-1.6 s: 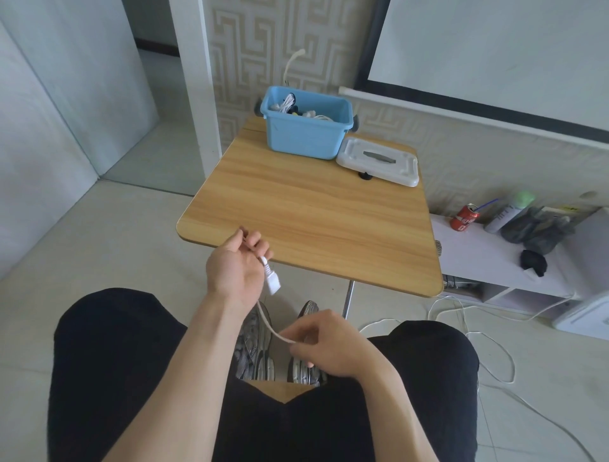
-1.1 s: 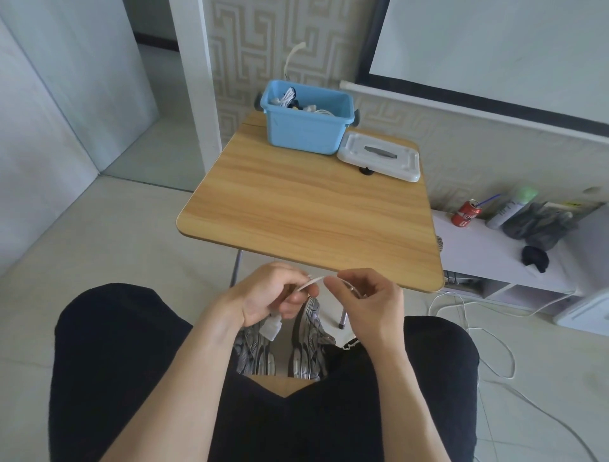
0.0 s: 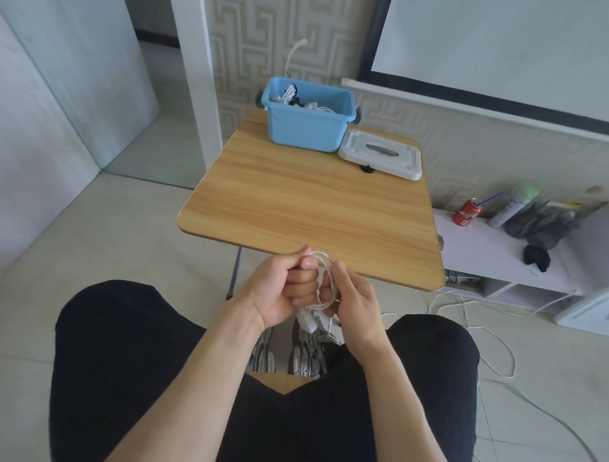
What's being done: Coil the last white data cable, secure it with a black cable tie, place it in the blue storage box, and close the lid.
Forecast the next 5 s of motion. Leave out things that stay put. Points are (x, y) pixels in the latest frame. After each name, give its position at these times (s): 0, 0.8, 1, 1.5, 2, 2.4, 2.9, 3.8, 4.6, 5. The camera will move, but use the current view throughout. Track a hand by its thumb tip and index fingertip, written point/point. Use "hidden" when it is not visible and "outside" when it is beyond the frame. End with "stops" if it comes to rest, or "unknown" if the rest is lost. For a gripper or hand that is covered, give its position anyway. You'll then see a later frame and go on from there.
white data cable: (324, 279) (267, 264) (277, 276) (312, 287) (287, 254) (262, 256) (307, 291) (259, 269) (293, 302) (306, 297)
left hand: (311, 246)/(308, 268) (241, 228)/(249, 225) (276, 243)/(284, 256) (315, 268)/(315, 295) (256, 232)/(254, 239) (240, 232)/(245, 233) (309, 285)/(317, 299) (227, 242)/(227, 240) (304, 281)/(303, 306) (302, 266)/(287, 284)
right hand: (336, 262)/(327, 291) (296, 314)/(291, 320) (286, 326)/(281, 332) (337, 273)/(340, 280) (320, 296)/(311, 306) (282, 341)/(276, 344) (329, 274)/(332, 269) (292, 315)/(283, 322) (306, 296)/(301, 305) (321, 281)/(314, 291)

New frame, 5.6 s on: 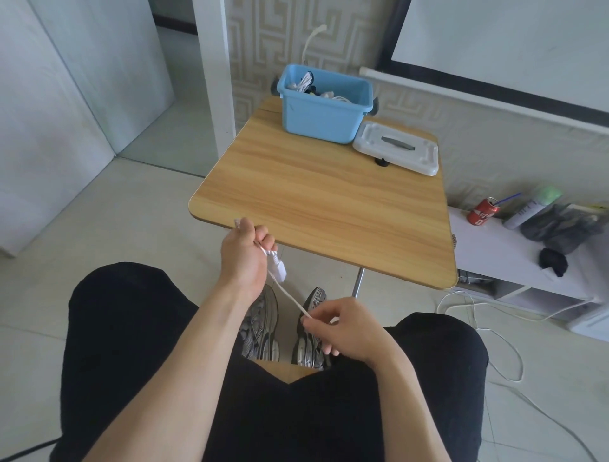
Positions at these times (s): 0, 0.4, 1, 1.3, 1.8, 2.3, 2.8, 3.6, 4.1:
white data cable: (273, 263) (278, 295) (310, 277) (318, 281) (268, 251) (279, 271) (317, 288) (273, 263) (292, 258)
left hand: (247, 220)/(252, 233) (293, 257)/(292, 280) (305, 251)/(303, 275) (307, 257)/(304, 272) (246, 233)/(245, 229) (284, 239)/(291, 253) (325, 262)/(324, 299) (233, 222)/(248, 233) (266, 232)/(260, 248)
right hand: (305, 317)/(303, 325) (320, 287)/(317, 287) (342, 275)/(339, 272) (337, 276)/(332, 283) (316, 304)/(314, 310) (321, 288)/(316, 288) (337, 276)/(348, 274) (318, 301)/(319, 314) (342, 285)/(335, 277)

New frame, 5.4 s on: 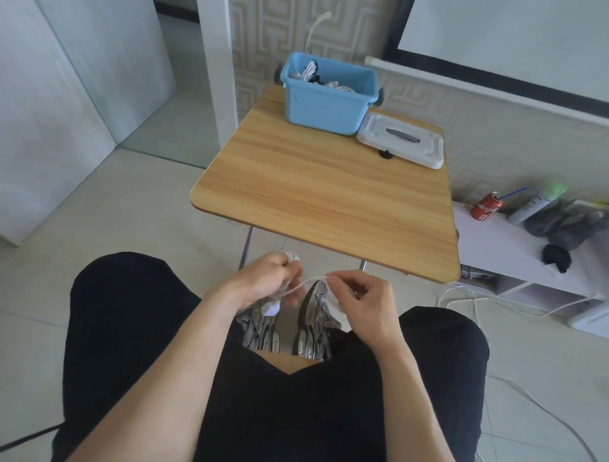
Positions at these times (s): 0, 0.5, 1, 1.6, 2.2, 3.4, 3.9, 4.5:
white data cable: (285, 289) (308, 256) (264, 249) (311, 294) (280, 248) (309, 289) (286, 251) (279, 281)
left hand: (298, 263)/(300, 282) (282, 222)/(277, 242) (238, 222)/(244, 224) (322, 280)/(327, 306) (245, 208)/(257, 218) (316, 267)/(310, 299) (249, 211)/(263, 220) (285, 247)/(288, 262)
right hand: (331, 278)/(326, 277) (338, 273)/(325, 279) (310, 315)/(308, 320) (335, 275)/(336, 274) (334, 279)/(326, 287) (329, 273)/(332, 277) (323, 287)/(314, 287) (310, 302)/(311, 317)

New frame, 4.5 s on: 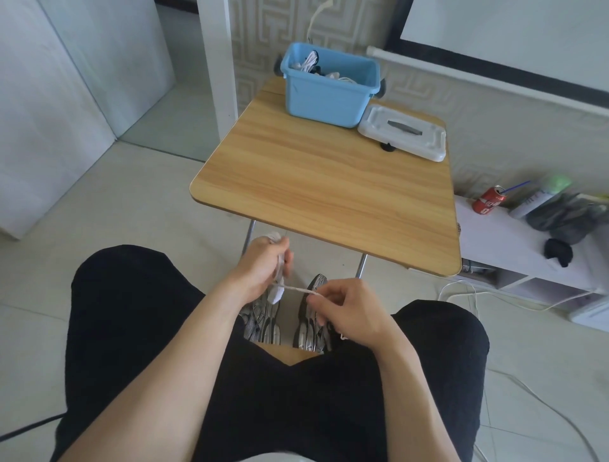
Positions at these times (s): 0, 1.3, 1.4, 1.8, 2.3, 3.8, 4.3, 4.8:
white data cable: (279, 273) (279, 241) (270, 242) (277, 260) (300, 290) (289, 288) (307, 298) (304, 238)
left hand: (285, 240)/(289, 254) (237, 217)/(246, 223) (222, 215)/(240, 220) (263, 226)/(270, 234) (325, 260)/(312, 301) (312, 255)/(310, 276) (322, 263)/(302, 292) (279, 208)/(287, 216)
right hand: (311, 295)/(311, 309) (326, 285)/(317, 275) (316, 292)/(306, 280) (309, 295)/(306, 289) (310, 284)/(333, 279) (324, 289)/(317, 288) (318, 275)/(319, 274) (324, 277)/(319, 275)

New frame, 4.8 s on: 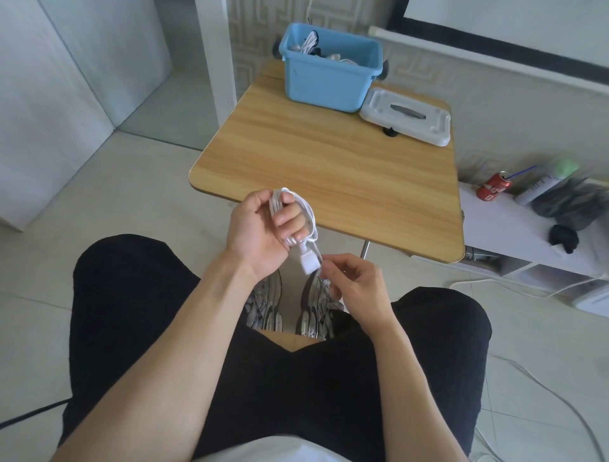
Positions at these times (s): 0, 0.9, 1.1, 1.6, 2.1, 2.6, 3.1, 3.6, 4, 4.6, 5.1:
white data cable: (304, 225) (300, 283) (307, 284) (294, 276) (290, 279) (309, 287) (315, 250) (274, 247) (295, 289) (310, 249) (263, 226)
left hand: (278, 194)/(286, 202) (332, 259)/(314, 288) (334, 259)/(310, 296) (309, 251)/(311, 272) (304, 252)/(308, 268) (337, 261)/(328, 293) (293, 217)/(296, 232) (263, 210)/(276, 225) (323, 243)/(310, 294) (294, 202)/(289, 238) (232, 199)/(246, 208)
right hand: (326, 264)/(321, 262) (315, 277)/(337, 261) (322, 268)/(334, 262) (343, 254)/(349, 254) (346, 252)/(351, 253) (354, 250)/(358, 251) (338, 259)/(333, 262) (303, 291)/(298, 300) (311, 277)/(322, 278) (339, 256)/(332, 258) (304, 291)/(296, 298)

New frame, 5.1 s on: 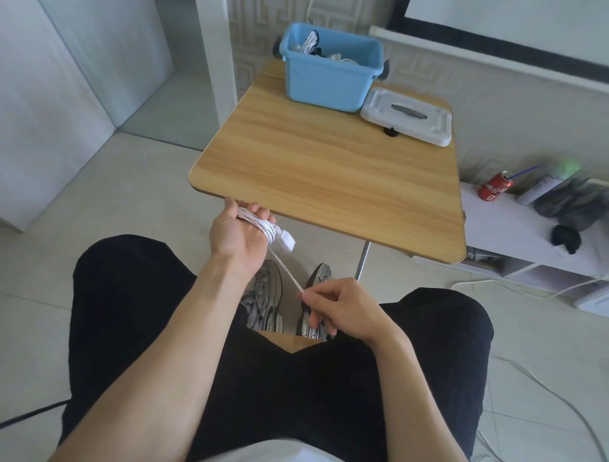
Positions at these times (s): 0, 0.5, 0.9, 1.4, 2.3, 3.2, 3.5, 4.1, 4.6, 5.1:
white data cable: (264, 227) (296, 286) (315, 280) (297, 238) (306, 288) (282, 231) (300, 237) (311, 268) (284, 266) (333, 272)
left hand: (232, 199)/(246, 208) (324, 254)/(311, 287) (328, 245)/(307, 283) (262, 195)/(279, 214) (334, 254)/(313, 300) (281, 198)/(280, 216) (319, 248)/(300, 262) (332, 240)/(330, 266) (272, 230)/(281, 236) (350, 244)/(341, 281)
right hand: (304, 291)/(296, 299) (318, 271)/(316, 279) (360, 248)/(351, 266) (328, 272)/(321, 262) (327, 272)/(341, 282) (310, 283)/(300, 279) (306, 281)/(303, 274) (347, 256)/(357, 258) (338, 275)/(364, 284) (351, 250)/(364, 259)

